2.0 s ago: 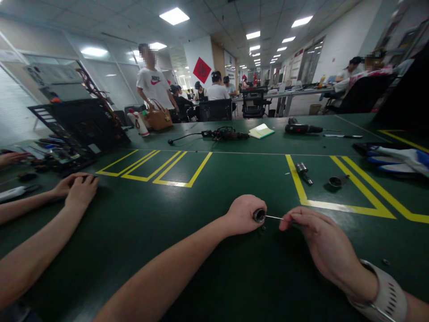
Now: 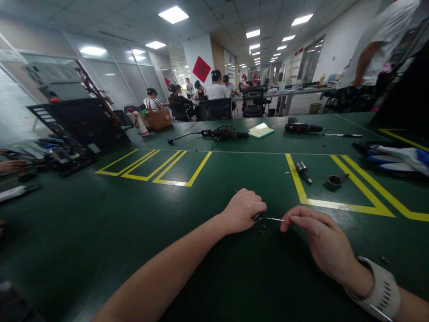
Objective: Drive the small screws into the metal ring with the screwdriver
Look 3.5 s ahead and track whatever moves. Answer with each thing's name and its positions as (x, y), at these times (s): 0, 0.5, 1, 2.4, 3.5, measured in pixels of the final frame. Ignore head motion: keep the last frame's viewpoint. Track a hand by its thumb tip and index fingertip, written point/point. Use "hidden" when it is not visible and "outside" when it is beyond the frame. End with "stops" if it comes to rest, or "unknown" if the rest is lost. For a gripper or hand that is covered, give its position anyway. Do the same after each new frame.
purple-handled screwdriver: (279, 220) (286, 226) (300, 230) (273, 228) (290, 201)
dark metal cylinder with shaft: (257, 216) (257, 212) (261, 220) (242, 200) (285, 229)
left hand: (263, 214)/(259, 217) (258, 213)/(258, 212) (262, 231)/(267, 225) (260, 222)/(248, 206) (294, 244)/(292, 227)
right hand: (289, 215)/(285, 225) (291, 217)/(292, 233) (293, 217)/(294, 231) (267, 233)/(260, 228) (296, 222)/(289, 223)

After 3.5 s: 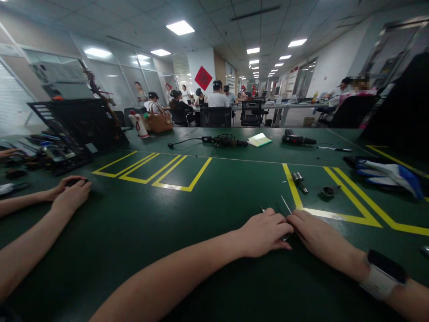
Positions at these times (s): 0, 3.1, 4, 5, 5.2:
purple-handled screwdriver: (288, 208) hidden (302, 222) (307, 234) (304, 237)
dark metal cylinder with shaft: (284, 236) (331, 226) stops
metal ring cylinder with shaft: (298, 179) hidden (237, 204) (251, 221) (252, 222)
left hand: (293, 250)/(291, 234) (273, 195)/(276, 188) (246, 211)/(239, 191) (250, 226)/(255, 210) (252, 229)/(255, 212)

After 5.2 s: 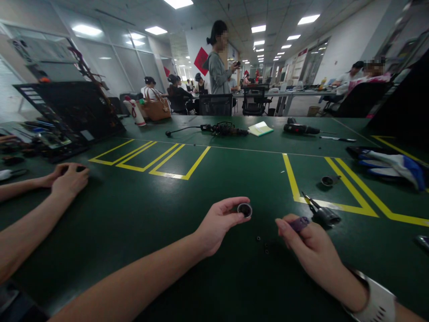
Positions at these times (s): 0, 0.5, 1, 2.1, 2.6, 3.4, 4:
purple-handled screwdriver: (298, 225) (299, 224) (292, 259) (281, 277) (281, 272) (288, 226) (284, 259)
metal ring cylinder with shaft: (245, 210) (244, 212) (246, 217) (246, 221) (246, 221) (243, 213) (241, 215)
left hand: (246, 217)/(249, 200) (245, 218)/(248, 199) (249, 225)/(250, 205) (248, 224)/(251, 210) (247, 226)/(252, 209) (245, 217)/(245, 199) (245, 217)/(245, 201)
right hand: (276, 222)/(280, 242) (280, 223)/(282, 240) (276, 257)/(265, 246) (270, 270)/(259, 265) (271, 264)/(258, 261) (278, 220)/(267, 217) (272, 253)/(257, 241)

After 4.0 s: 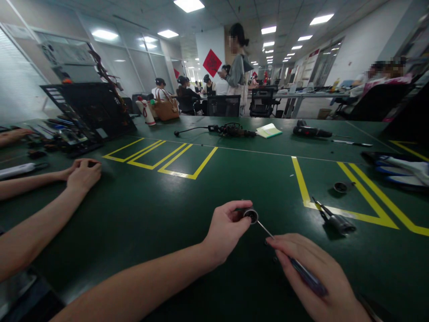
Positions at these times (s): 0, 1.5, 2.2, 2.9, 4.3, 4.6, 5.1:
purple-handled screwdriver: (296, 265) (298, 261) (294, 275) (291, 280) (324, 236) (307, 268) (296, 286)
metal ring cylinder with shaft: (250, 216) (254, 219) (251, 220) (251, 221) (256, 220) stops
left hand: (254, 220)/(254, 203) (252, 227)/(262, 213) (254, 225)/(258, 211) (254, 225)/(256, 212) (255, 226)/(257, 207) (260, 228)/(260, 208) (254, 227)/(259, 215)
right hand: (283, 258)/(267, 245) (281, 257)/(268, 247) (285, 264)/(265, 253) (286, 270)/(265, 259) (308, 227)/(301, 240) (287, 262)/(276, 257) (283, 270)/(269, 273)

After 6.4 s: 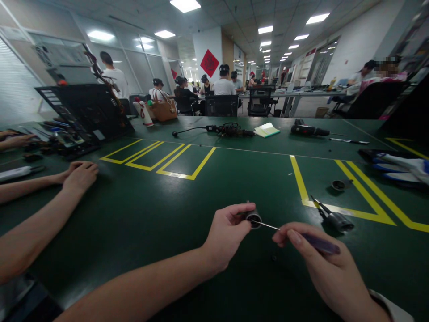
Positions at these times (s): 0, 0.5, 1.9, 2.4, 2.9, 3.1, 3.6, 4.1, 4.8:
purple-handled screwdriver: (305, 238) (302, 258) (303, 250) (305, 238) (298, 261) (296, 268) (296, 272) (296, 270) (292, 275)
left hand: (254, 224)/(257, 204) (255, 228)/(261, 211) (256, 226)/(259, 207) (254, 227)/(259, 209) (253, 226)/(259, 210) (252, 226)/(258, 213) stops
right hand: (288, 234)/(278, 235) (284, 250)/(273, 247) (285, 246)/(273, 244) (286, 234)/(277, 235) (280, 257)/(268, 249) (278, 263)/(266, 252) (280, 266)/(265, 256) (279, 263)/(265, 253) (278, 268)/(263, 258)

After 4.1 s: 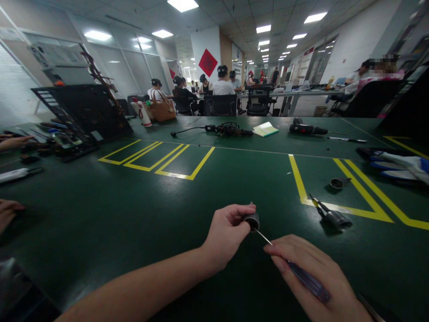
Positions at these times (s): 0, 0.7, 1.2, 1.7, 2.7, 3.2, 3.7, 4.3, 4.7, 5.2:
purple-handled screwdriver: (295, 269) (290, 274) (312, 231) (304, 230) (293, 246) (258, 262) (272, 259) (272, 258) (272, 256) (281, 261)
metal ring cylinder with shaft: (252, 221) (250, 221) (251, 219) (253, 220) (253, 218) (248, 214) (249, 216) (255, 226) (253, 226) (204, 176)
left hand: (253, 226)/(258, 213) (253, 222)/(256, 215) (250, 220)/(256, 208) (253, 224)/(256, 207) (252, 219)/(254, 204) (248, 215)/(250, 201) (249, 217)/(253, 203) (256, 224)/(261, 214) (255, 223)/(261, 216) (209, 181)/(206, 167)
right hand: (278, 263)/(264, 253) (277, 268)/(261, 258) (285, 225)/(294, 251) (280, 224)/(289, 247) (273, 240)/(278, 261) (261, 288)/(255, 290) (280, 276)/(263, 270) (277, 273)/(261, 269) (278, 274)/(261, 269) (273, 254)/(260, 252)

